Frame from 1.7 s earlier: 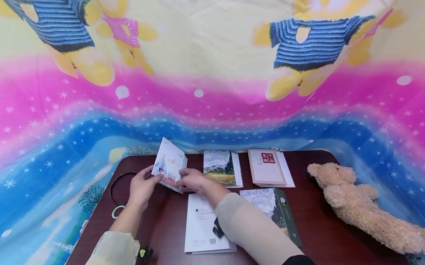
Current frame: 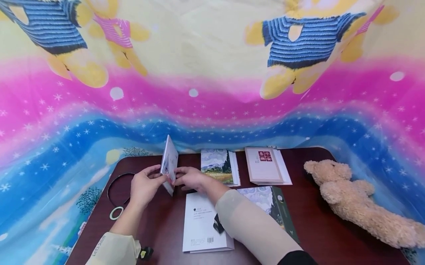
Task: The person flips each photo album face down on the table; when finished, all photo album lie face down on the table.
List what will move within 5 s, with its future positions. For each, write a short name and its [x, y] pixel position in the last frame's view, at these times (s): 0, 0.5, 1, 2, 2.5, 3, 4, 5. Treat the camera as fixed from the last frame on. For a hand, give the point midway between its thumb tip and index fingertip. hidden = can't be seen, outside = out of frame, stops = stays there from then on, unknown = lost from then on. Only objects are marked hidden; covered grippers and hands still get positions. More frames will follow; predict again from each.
left hand: [166, 171] [169, 170] [173, 170] [181, 171] [181, 173] [181, 175] [181, 181] [177, 185]
right hand: [174, 178] [175, 161] [173, 155] [178, 160] [181, 161] [183, 164] [187, 172] [189, 177]

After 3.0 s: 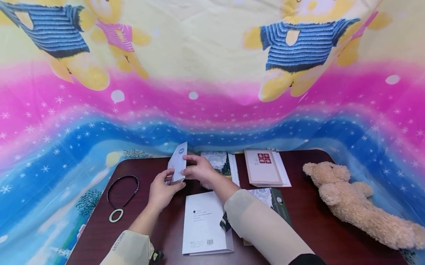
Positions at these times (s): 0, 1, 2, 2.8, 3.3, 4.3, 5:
white photo album with pastel illustration: [177, 165] [175, 168] [173, 172] stops
left hand: [181, 177] [180, 183] [176, 187] [174, 188] [174, 188] [182, 187] [195, 179]
right hand: [183, 165] [186, 174] [189, 178] [190, 181] [194, 179] [213, 177] [224, 175]

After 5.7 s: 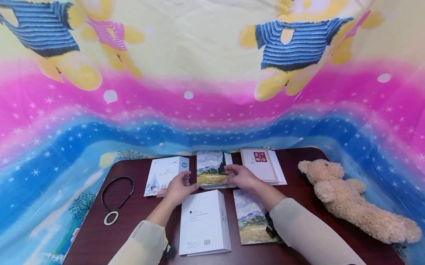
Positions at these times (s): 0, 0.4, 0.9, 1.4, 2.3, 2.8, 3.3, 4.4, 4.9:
green photo album with wheat field painting: [213, 169] [213, 169] [213, 168] [212, 169] [211, 167] [209, 165] [207, 164] [201, 160] [200, 160]
left hand: [196, 179] [198, 181] [201, 180] [201, 180] [200, 175] [199, 173] [198, 169] [200, 165] [202, 166]
right hand: [226, 175] [229, 175] [230, 175] [228, 177] [226, 176] [223, 176] [218, 176] [208, 176] [206, 176]

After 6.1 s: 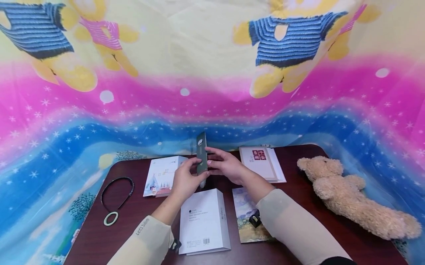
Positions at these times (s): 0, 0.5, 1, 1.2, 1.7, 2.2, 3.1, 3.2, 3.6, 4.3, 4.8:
green photo album with wheat field painting: [202, 158] [207, 158] [211, 159] [212, 158] [213, 160] [213, 162] [212, 166] [212, 166] [210, 167] stops
left hand: [207, 166] [212, 169] [216, 170] [217, 170] [219, 173] [215, 176] [204, 180] [203, 181] [202, 182] stops
right hand: [208, 155] [214, 157] [218, 158] [221, 159] [226, 162] [229, 163] [232, 167] [232, 168] [229, 170] [229, 175] [230, 176]

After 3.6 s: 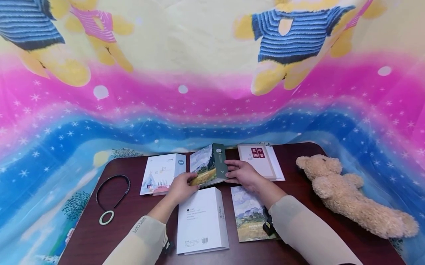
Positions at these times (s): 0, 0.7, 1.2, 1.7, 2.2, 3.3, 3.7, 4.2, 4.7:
left hand: [200, 181] [199, 181] [198, 180] [198, 181] [199, 180] [219, 169] [227, 168] [236, 169] [242, 168]
right hand: [228, 169] [228, 173] [229, 174] [228, 175] [231, 174] [252, 170] [261, 169] [270, 169] [275, 169]

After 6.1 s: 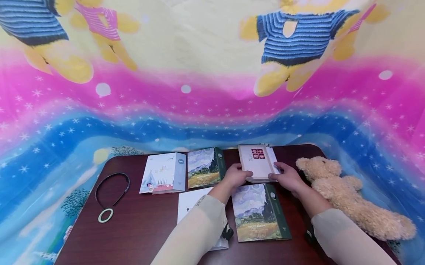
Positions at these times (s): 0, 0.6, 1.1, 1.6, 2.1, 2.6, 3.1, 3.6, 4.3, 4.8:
beige photo album with red characters: [258, 163] [257, 162] [256, 161] [255, 160] [253, 159] [249, 157] [246, 156] stops
left hand: [250, 169] [250, 169] [250, 168] [251, 167] [249, 165] [247, 161] [245, 159] [244, 158] [248, 160] [249, 160]
right hand: [275, 169] [273, 170] [273, 170] [270, 170] [267, 170] [261, 169] [257, 168] [251, 162] [251, 150] [252, 147]

